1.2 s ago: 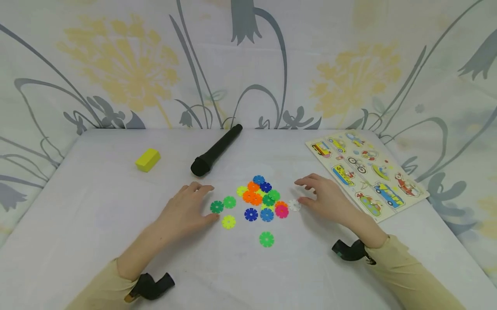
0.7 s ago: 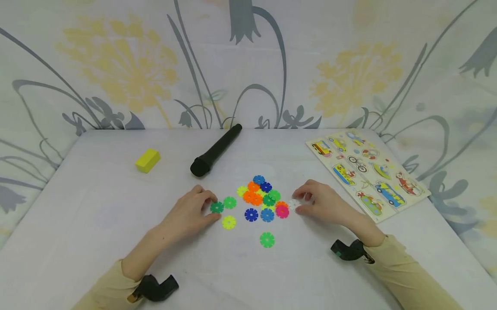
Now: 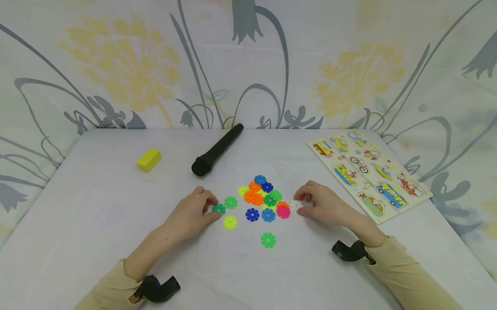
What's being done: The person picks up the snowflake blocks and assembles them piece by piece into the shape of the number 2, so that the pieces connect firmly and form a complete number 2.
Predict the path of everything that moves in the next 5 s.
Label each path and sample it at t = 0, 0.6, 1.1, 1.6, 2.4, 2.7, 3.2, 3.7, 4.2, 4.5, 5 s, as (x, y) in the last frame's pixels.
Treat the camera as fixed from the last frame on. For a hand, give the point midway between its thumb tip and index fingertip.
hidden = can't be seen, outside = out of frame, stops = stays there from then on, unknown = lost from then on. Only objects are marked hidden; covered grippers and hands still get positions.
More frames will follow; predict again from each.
green snowflake block: (219, 208) (219, 206) (231, 189) (237, 186) (236, 187) (236, 187) (238, 188) (239, 189) (239, 190) (238, 192) (235, 190)
white snowflake block: (296, 206) (297, 204) (272, 190) (255, 183) (254, 185) (252, 186) (250, 187) (250, 188) (250, 190) (249, 189) (245, 187)
left hand: (220, 210) (221, 208) (233, 188) (239, 186) (237, 185) (237, 185) (240, 187) (240, 190) (242, 189) (244, 192) (241, 189)
right hand: (298, 205) (296, 204) (274, 189) (257, 183) (256, 186) (255, 185) (256, 188) (255, 191) (255, 191) (254, 191) (269, 181)

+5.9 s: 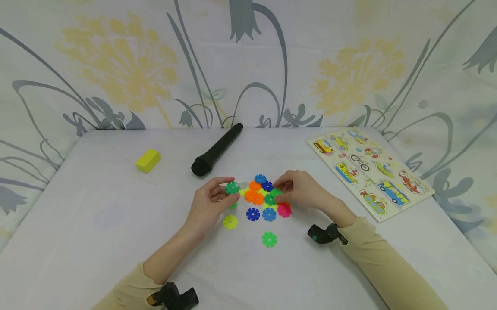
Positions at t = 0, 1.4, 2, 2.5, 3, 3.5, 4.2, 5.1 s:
light green snowflake block: (276, 195) (267, 175) (256, 182) (256, 182) stops
right hand: (276, 194) (266, 178) (259, 181) stops

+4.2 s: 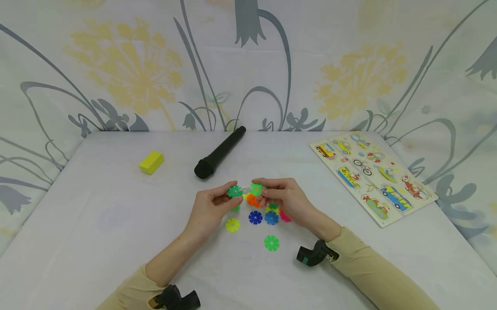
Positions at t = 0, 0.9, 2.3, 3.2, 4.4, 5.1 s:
green snowflake block: (235, 191) (236, 191) (243, 212) (237, 207) stops
white snowflake block: (246, 189) (246, 190) (242, 197) (234, 195) (231, 194) hidden
light green snowflake block: (256, 189) (257, 188) (252, 192) (243, 186) stops
dark green snowflake block: (273, 206) (273, 206) (273, 206) (273, 206) (272, 202) (273, 195)
right hand: (260, 186) (259, 184) (255, 189) (274, 183) (274, 201) (274, 195)

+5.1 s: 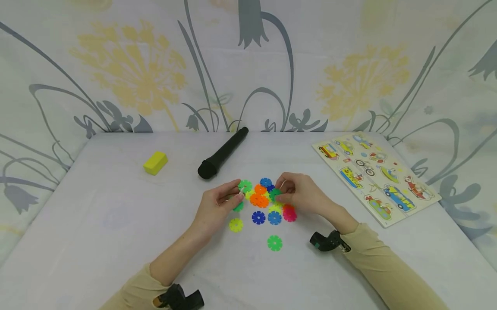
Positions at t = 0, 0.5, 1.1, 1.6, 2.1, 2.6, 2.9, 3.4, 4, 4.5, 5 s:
green snowflake block: (238, 207) (238, 206) (240, 207) (240, 208) (240, 209) (239, 211) (237, 210) (225, 199) (224, 201) (232, 209) (236, 214)
dark green snowflake block: (276, 195) (262, 184) (260, 186) (259, 186) (260, 189) (259, 190) (257, 190) stops
right hand: (277, 195) (266, 184) (265, 186) (264, 187) (264, 191) (262, 191) (262, 191) (257, 194) (256, 200) (257, 195) (258, 193)

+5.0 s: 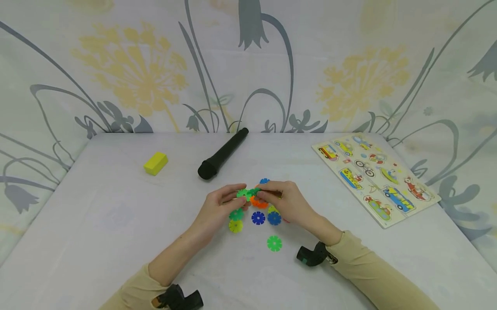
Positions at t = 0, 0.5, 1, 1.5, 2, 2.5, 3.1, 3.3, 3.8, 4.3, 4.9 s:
orange snowflake block: (262, 203) (262, 203) (262, 203) (262, 203) (263, 203) (266, 194) (262, 186) stops
right hand: (258, 193) (260, 189) (271, 192) (265, 200) (267, 202) (269, 192) (266, 184) stops

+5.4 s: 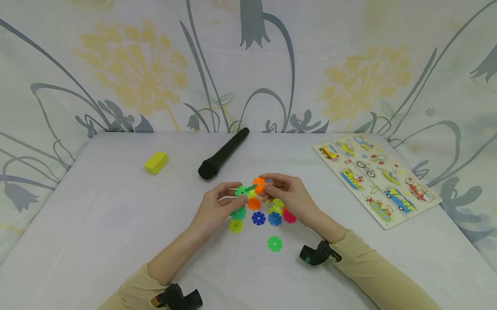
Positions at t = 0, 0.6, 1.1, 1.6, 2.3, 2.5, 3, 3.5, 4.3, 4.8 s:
green snowflake block: (238, 214) (240, 227) (244, 232) (240, 229) stops
light green snowflake block: (241, 191) (243, 206) (243, 210) (240, 208) stops
orange snowflake block: (260, 184) (254, 192) (252, 195) (249, 193) (248, 191) (249, 192) (249, 192) (248, 192) stops
dark blue snowflake block: hidden hidden hidden (272, 190) (272, 190) (272, 190) (273, 190) (274, 190) (272, 186) (258, 195)
right hand: (264, 182) (260, 188) (259, 191) (268, 180) (278, 187) (278, 188) (277, 191) (278, 190) (274, 189) (262, 200)

